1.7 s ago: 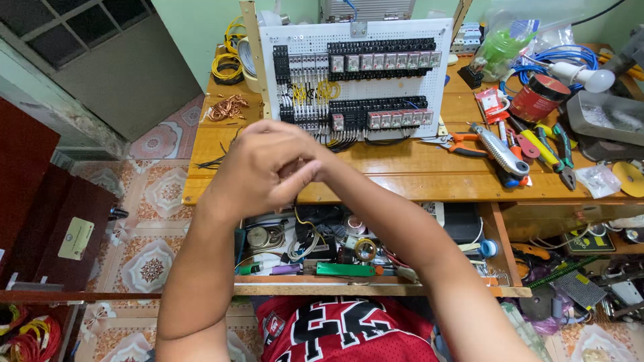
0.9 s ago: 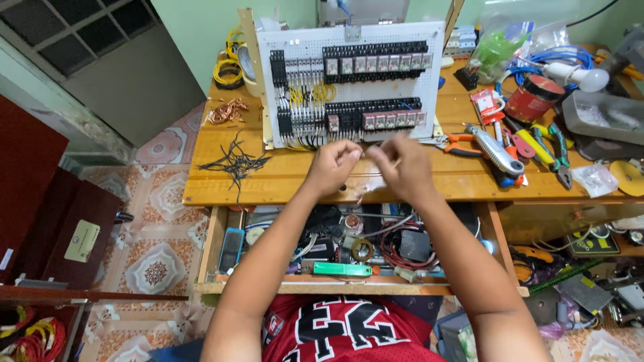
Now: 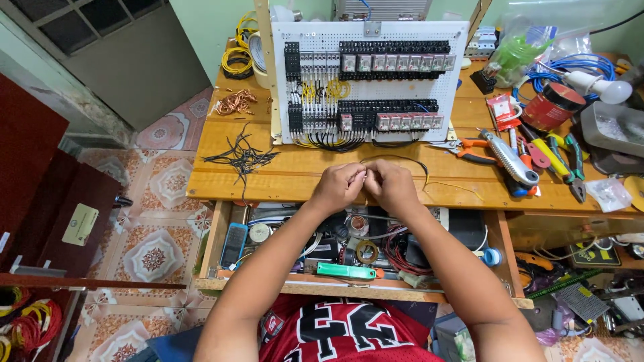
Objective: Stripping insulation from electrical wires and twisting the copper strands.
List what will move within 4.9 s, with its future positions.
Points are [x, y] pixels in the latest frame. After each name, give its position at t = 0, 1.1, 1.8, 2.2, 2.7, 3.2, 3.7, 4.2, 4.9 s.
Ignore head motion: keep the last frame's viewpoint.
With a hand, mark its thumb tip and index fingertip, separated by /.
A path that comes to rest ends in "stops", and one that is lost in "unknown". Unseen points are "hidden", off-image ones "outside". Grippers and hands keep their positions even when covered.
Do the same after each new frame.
black and yellow wire with bare copper end: [404, 158] [404, 157] [374, 143] [403, 147] [410, 149] [410, 167] [417, 166] [427, 153] [417, 144]
left hand: [363, 174]/[367, 174] [365, 179]/[371, 177] [355, 173]/[359, 167] [354, 175]/[346, 178] [353, 169]/[346, 172] [359, 161]/[356, 156] [358, 165]/[366, 166] [364, 171]/[370, 170] [363, 173]/[371, 169]
right hand: [367, 174]/[363, 170] [372, 174]/[373, 175] [384, 153]/[381, 170] [272, 155]/[272, 155] [320, 150]/[318, 145] [367, 164]/[364, 159] [372, 168]/[372, 166] [369, 164]/[371, 159] [367, 171]/[367, 164]

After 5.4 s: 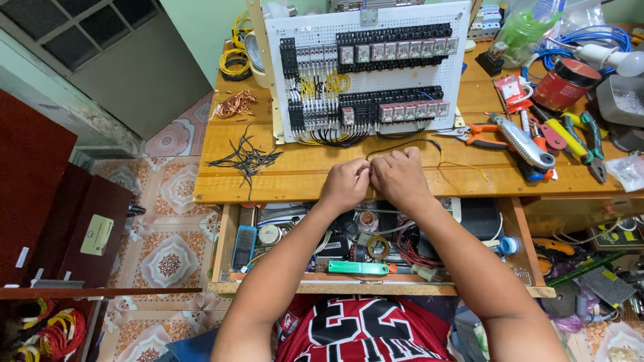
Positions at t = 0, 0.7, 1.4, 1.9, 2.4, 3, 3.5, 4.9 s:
black and yellow wire with bare copper end: [418, 141] [418, 143] [419, 140] [425, 147] [407, 140] [409, 141] [413, 137] [389, 178]
left hand: [366, 170]/[372, 169] [365, 165]/[375, 165] [378, 174]/[378, 166] [371, 166]/[381, 164] [378, 166]/[389, 164] [359, 174]/[353, 182] [366, 172]/[356, 184] [360, 157]/[362, 157]
right hand: [375, 165]/[377, 168] [380, 164]/[375, 165] [379, 167]/[375, 160] [379, 162]/[378, 161] [380, 154]/[376, 157] [274, 158]/[275, 157] [282, 145]/[282, 143] [359, 176]/[359, 171]

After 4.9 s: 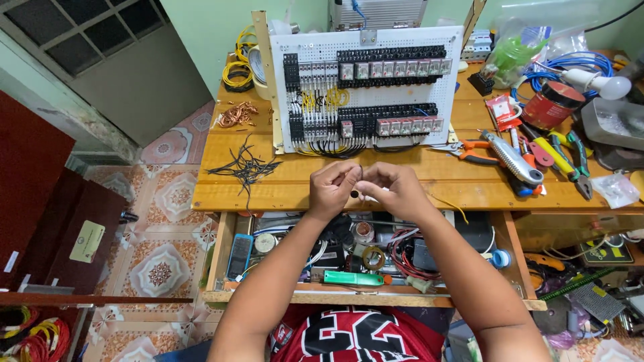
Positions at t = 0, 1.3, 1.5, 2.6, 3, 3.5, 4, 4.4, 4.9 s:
black and yellow wire with bare copper end: [387, 187] [361, 191] [359, 192] [348, 200] [353, 187] [348, 184] [355, 167] [378, 160] [373, 168]
left hand: [360, 167]/[362, 167] [367, 172]/[366, 174] [361, 168]/[362, 170] [341, 174]/[338, 177] [346, 161]/[346, 159] [343, 159]/[344, 160] [340, 156]/[342, 157] [356, 165]/[358, 164] [366, 171]/[372, 171]
right hand: [358, 185]/[359, 180] [364, 177]/[365, 156] [361, 172]/[362, 159] [261, 145]/[256, 143] [347, 183]/[357, 153] [355, 194]/[353, 170] [364, 177]/[357, 173] [388, 157]/[383, 156] [378, 160]/[379, 154]

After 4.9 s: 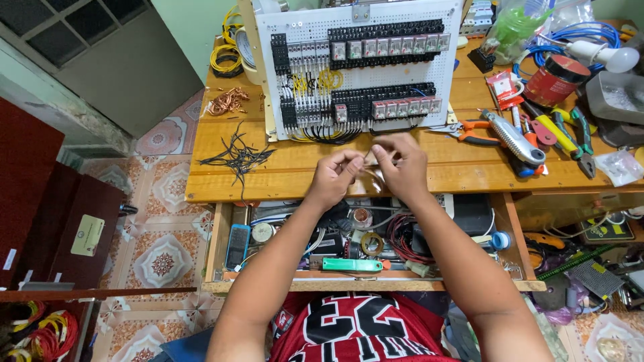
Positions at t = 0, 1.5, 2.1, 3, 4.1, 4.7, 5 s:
black and yellow wire with bare copper end: [369, 153] [366, 164] [363, 162] [361, 160] [361, 163] [361, 165] [363, 168]
left hand: [362, 156]/[368, 156] [364, 164]/[369, 162] [355, 159]/[365, 154] [359, 168]/[361, 165] [356, 164]/[365, 161] [358, 168]/[363, 165] [360, 170]/[366, 168]
right hand: [374, 144]/[375, 138] [371, 165]/[369, 162] [372, 159]/[363, 152] [366, 168]/[362, 162] [367, 162]/[363, 161] [365, 165]/[359, 161] [366, 164]/[364, 166]

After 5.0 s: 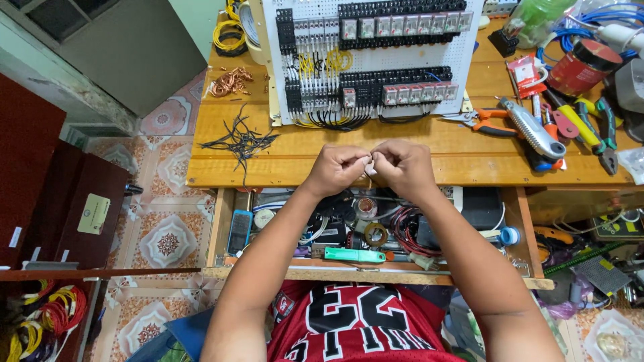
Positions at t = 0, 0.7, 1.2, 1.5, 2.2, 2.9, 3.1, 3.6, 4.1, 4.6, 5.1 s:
black and yellow wire with bare copper end: [370, 159] [371, 163] [367, 158] [370, 159] [371, 160] [368, 144] [366, 149] [380, 138] [355, 157] [353, 179] [358, 183]
left hand: [368, 160]/[374, 158] [365, 157]/[374, 153] [368, 159]/[372, 154] [368, 166]/[370, 163] [366, 162]/[374, 160] [353, 141]/[356, 135] [351, 131]/[355, 125] [299, 97]/[307, 94] [317, 107]/[324, 104] [358, 141]/[359, 142] [359, 154]/[362, 153]
right hand: [374, 154]/[372, 156] [374, 154]/[369, 160] [372, 157]/[368, 149] [374, 164]/[373, 159] [374, 157]/[375, 163] [386, 149]/[377, 148] [381, 157]/[370, 163] [467, 176]/[451, 177] [395, 200]/[387, 179] [357, 139]/[364, 161] [367, 148]/[371, 163]

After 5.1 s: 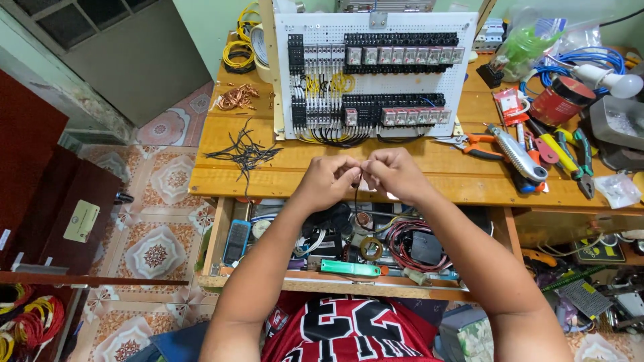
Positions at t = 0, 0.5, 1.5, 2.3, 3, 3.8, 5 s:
black and yellow wire with bare copper end: [356, 197] [358, 205] [353, 193] [344, 193] [390, 172] [399, 176] [326, 160]
left hand: [358, 170]/[361, 169] [366, 191]/[357, 184] [348, 172]/[347, 176] [352, 159]/[357, 154] [358, 165]/[357, 166] [345, 157]/[342, 159] [378, 182]/[374, 179]
right hand: [365, 164]/[369, 178] [359, 171]/[365, 186] [287, 137]/[287, 144] [366, 128]/[363, 126] [420, 175]/[417, 173] [455, 188]/[452, 197] [383, 183]/[378, 170]

